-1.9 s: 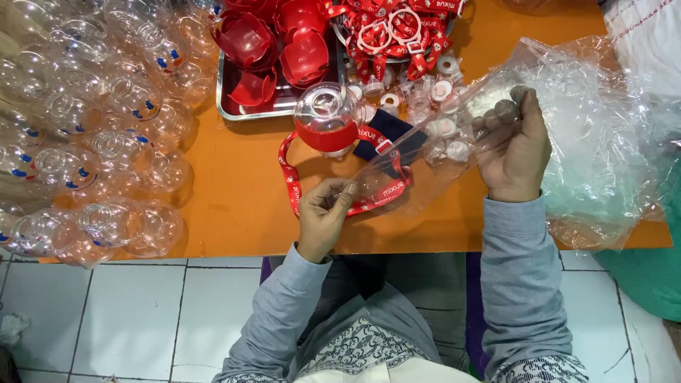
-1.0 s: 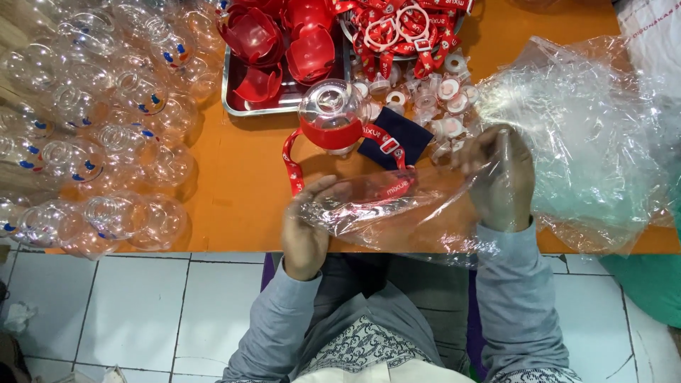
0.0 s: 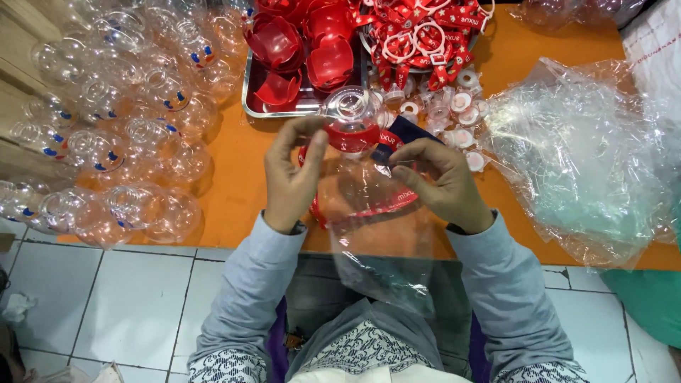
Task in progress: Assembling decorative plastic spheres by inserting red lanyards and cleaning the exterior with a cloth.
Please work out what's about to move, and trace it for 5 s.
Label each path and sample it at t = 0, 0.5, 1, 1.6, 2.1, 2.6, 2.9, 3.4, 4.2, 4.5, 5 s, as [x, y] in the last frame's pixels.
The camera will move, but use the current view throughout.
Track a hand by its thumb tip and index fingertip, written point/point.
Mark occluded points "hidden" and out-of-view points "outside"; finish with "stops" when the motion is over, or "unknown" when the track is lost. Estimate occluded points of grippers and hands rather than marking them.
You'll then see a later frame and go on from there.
clear plastic bag: [381, 234] [417, 208] [415, 212] [414, 214] [426, 220] [420, 229] [413, 244] [394, 247] [409, 240] [415, 199] [424, 142]
clear round bottle with red band and lanyard: [352, 122] [356, 117] [352, 116] [357, 114] [367, 120] [358, 114] stops
left hand: [323, 132]/[324, 117] [376, 138]/[349, 85] [386, 108]/[321, 81] [392, 131]/[340, 77] [374, 156]/[357, 83] [377, 172]/[394, 109] [390, 176]/[408, 142] [361, 173]/[363, 168] [342, 139]/[356, 148] [339, 131]/[346, 140] [331, 110]/[339, 120]
right hand: [395, 169]/[391, 156] [456, 150]/[456, 141] [452, 155]/[449, 144] [450, 151]/[448, 142] [447, 153]/[441, 144] [418, 160]/[419, 143] [434, 153]/[410, 145] [387, 173]/[386, 171] [377, 142]/[375, 150] [414, 105]/[396, 88] [392, 95]/[385, 78]

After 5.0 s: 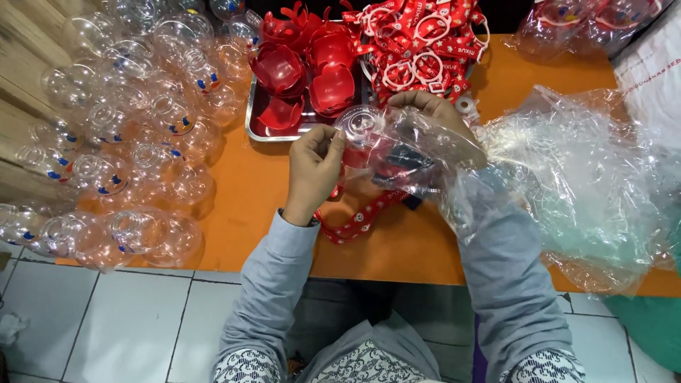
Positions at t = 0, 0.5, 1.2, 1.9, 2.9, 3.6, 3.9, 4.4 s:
clear plastic bag: [428, 165] [422, 134] [349, 81] [364, 87] [413, 129] [413, 154] [400, 154] [418, 155]
left hand: [337, 133]/[345, 143] [328, 116]/[334, 124] [307, 126]/[329, 116] [368, 171]/[325, 118] [365, 157]/[331, 95] [365, 150]/[343, 89] [364, 145]/[348, 89] [369, 157]/[352, 94]
right hand: [397, 119]/[389, 103] [386, 112]/[384, 95] [386, 109]/[379, 105] [393, 113]/[363, 112] [374, 145]/[387, 154] [404, 162]/[414, 158] [411, 185]/[420, 176] [408, 207]/[416, 190]

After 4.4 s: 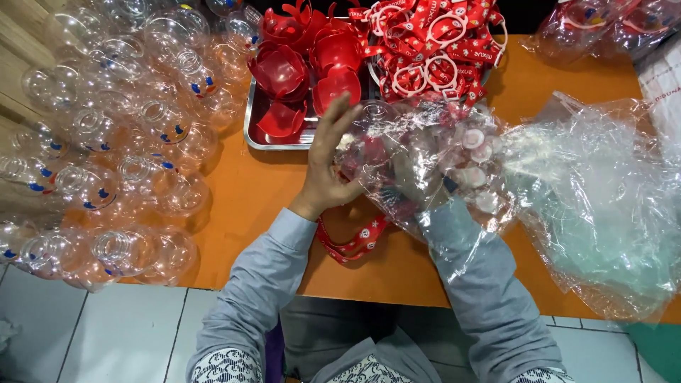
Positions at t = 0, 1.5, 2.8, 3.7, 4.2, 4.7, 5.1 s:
clear plastic bag: [428, 170] [333, 115] [349, 110] [366, 101] [360, 104] [358, 114] [361, 108]
left hand: [376, 173]/[361, 107] [373, 149]/[350, 120] [384, 166]/[341, 113] [339, 150]/[344, 114] [340, 158]/[349, 127] [362, 170]/[347, 131] [369, 168]/[346, 124]
right hand: [413, 221]/[423, 203] [399, 146]/[405, 97] [397, 148]/[401, 115] [411, 138]/[407, 111] [408, 134]/[411, 101] [416, 135]/[411, 100] [418, 129]/[413, 102]

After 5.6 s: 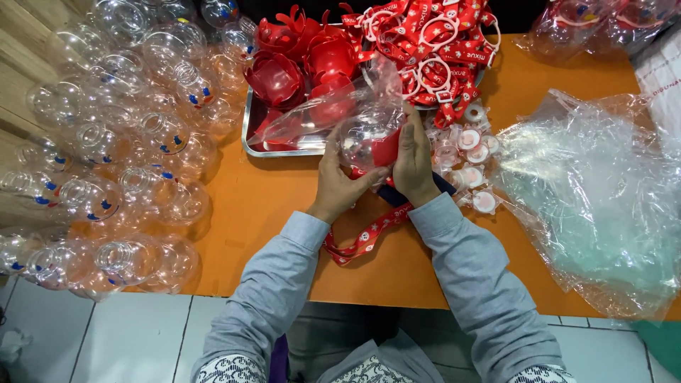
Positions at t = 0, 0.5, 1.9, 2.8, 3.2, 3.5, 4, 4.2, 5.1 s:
clear plastic bag: [346, 112] [343, 82] [340, 111] [335, 113] [331, 112] [329, 107] [336, 117] [332, 112] [318, 111]
clear round bottle with red band and lanyard: [370, 138] [372, 144] [345, 155] [344, 153] [339, 153] [338, 153] [342, 157] [341, 156] [330, 152]
left hand: [390, 173]/[347, 117] [391, 181]/[356, 122] [353, 201]/[323, 118] [359, 198]/[330, 134] [357, 193]/[321, 126] [357, 189]/[311, 122] [352, 206]/[324, 123] [350, 206]/[339, 139] [341, 188]/[305, 114]
right hand: [410, 129]/[402, 102] [413, 131]/[395, 103] [348, 196]/[364, 138] [382, 158]/[374, 149] [377, 153]/[371, 158] [347, 182]/[362, 134] [333, 189]/[359, 125] [331, 197]/[357, 123] [331, 195]/[365, 123]

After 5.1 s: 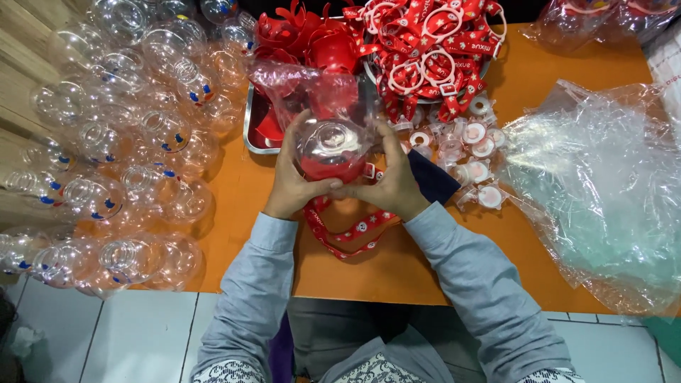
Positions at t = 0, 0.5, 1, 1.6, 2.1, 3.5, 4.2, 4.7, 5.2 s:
clear plastic bag: [319, 109] [298, 109] [324, 107] [316, 111] [319, 123] [326, 133] [328, 135] stops
left hand: [343, 187]/[307, 111] [311, 168]/[293, 108] [344, 180]/[288, 108] [349, 181]/[290, 112] [360, 192]/[288, 114] [358, 194]/[309, 125] [348, 197]/[315, 138] [351, 200]/[318, 141] [348, 194]/[317, 142]
right hand: [333, 193]/[367, 119] [325, 208]/[337, 165] [329, 191]/[342, 162] [372, 161]/[370, 160] [372, 150]/[373, 157] [346, 201]/[350, 132] [372, 158]/[374, 157] [376, 159]/[376, 151] [374, 169]/[369, 160]

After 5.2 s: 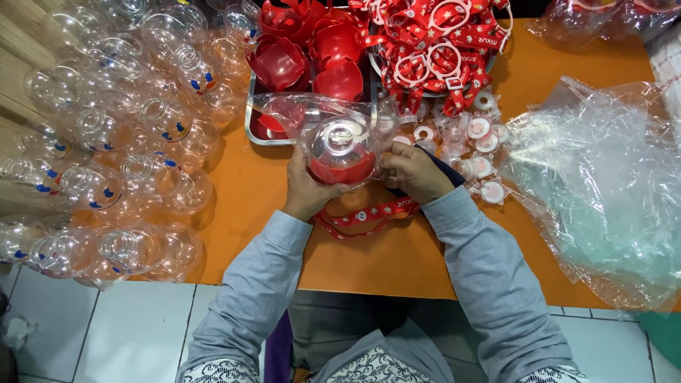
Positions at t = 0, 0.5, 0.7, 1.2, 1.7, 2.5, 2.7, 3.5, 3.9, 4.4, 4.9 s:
clear plastic bag: [334, 130] [335, 132] [334, 133] [340, 131] [341, 126] [345, 136] [345, 137] [343, 144] stops
left hand: [352, 188]/[321, 134] [356, 196]/[322, 132] [346, 202]/[315, 126] [314, 162]/[317, 159] [316, 161]/[322, 161] [318, 175]/[321, 167] [320, 176]/[324, 163] [322, 187]/[324, 176] [324, 190]/[325, 175] [324, 180]/[327, 175] [319, 177]/[323, 180]
right hand: [378, 163]/[372, 154] [378, 157]/[370, 139] [375, 148]/[369, 145] [383, 153]/[384, 161] [382, 154]/[379, 155] [370, 155]/[370, 152] [371, 155]/[372, 152] [380, 167]/[385, 161] [384, 165]/[386, 159] [369, 178]/[374, 166] [372, 163]/[368, 160]

